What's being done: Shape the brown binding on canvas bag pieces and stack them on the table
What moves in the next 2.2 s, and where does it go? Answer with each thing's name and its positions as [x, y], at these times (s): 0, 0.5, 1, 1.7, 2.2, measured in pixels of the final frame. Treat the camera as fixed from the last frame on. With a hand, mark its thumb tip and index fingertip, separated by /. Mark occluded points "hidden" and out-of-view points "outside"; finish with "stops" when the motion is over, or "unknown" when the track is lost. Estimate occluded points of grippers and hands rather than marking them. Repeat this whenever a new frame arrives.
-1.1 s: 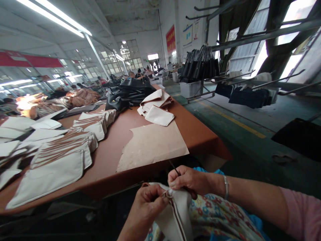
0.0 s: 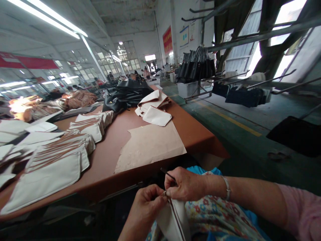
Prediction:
cream canvas bag piece with brown binding: [172, 218] [172, 216] [172, 215] [177, 214] [180, 218]
thin metal awl tool: [169, 175] [174, 170] [177, 168] [181, 166] [182, 176]
left hand: [168, 196]/[164, 203] [169, 195]/[164, 201] [168, 182]/[176, 197] [174, 193]/[170, 209] [171, 189]/[166, 206]
right hand: [170, 194]/[170, 192] [173, 190]/[170, 191] [178, 193]/[176, 198] [178, 182]/[178, 189] [178, 201]/[181, 201]

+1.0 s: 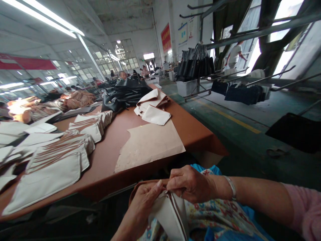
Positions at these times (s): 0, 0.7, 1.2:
cream canvas bag piece with brown binding: [169, 213] [174, 212] [177, 215]
thin metal awl tool: [174, 167] [179, 164] [180, 174]
left hand: [165, 181]/[173, 195] [171, 191]/[167, 207] [168, 188]/[163, 204]
right hand: [175, 191]/[173, 196] [174, 181]/[175, 187] [175, 199]/[178, 199]

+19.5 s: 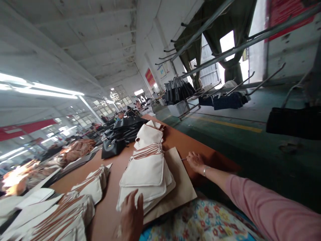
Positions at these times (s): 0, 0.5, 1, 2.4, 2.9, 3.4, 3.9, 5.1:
cream canvas bag piece with brown binding: [142, 171] [142, 171] [141, 172] [151, 224] [161, 219] [166, 210] [162, 205] [165, 205]
thin metal awl tool: [185, 159] [184, 158] [183, 155] [148, 177] [161, 179] [160, 181] [168, 192] [167, 171]
left hand: [140, 196]/[140, 191] [157, 156]/[156, 152] [155, 156]/[156, 158] [137, 207]/[137, 211] [153, 201]/[153, 208] [156, 192]/[157, 199] [152, 182]/[157, 191] [149, 189]/[153, 202]
right hand: [188, 161]/[188, 157] [188, 157]/[189, 160] [187, 154]/[187, 156] [141, 194]/[147, 196] [151, 192]/[158, 196] [161, 189]/[159, 192] [162, 186]/[159, 188] [159, 188]/[164, 190]

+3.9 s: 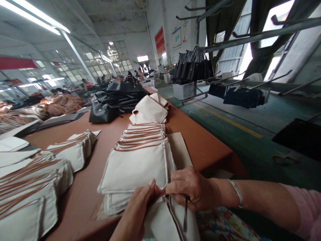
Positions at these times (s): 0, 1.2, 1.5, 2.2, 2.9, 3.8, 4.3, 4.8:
cream canvas bag piece with brown binding: [168, 220] [177, 232] [186, 228] outside outside outside outside outside
thin metal awl tool: [186, 211] [190, 176] [190, 162] [196, 184] [180, 182] [184, 180] [180, 178] [184, 177]
left hand: [158, 184]/[163, 197] [156, 203]/[158, 220] [167, 208]/[161, 222] outside [167, 218]/[163, 218] [176, 214]/[173, 217] [180, 207]/[173, 214] [175, 206]/[176, 217]
right hand: [175, 195]/[168, 197] [175, 205]/[180, 205] [181, 183]/[176, 180] [196, 208]/[184, 193] [172, 200]/[174, 199] [178, 216]/[181, 202] [181, 208]/[179, 205] [180, 212]/[175, 198]

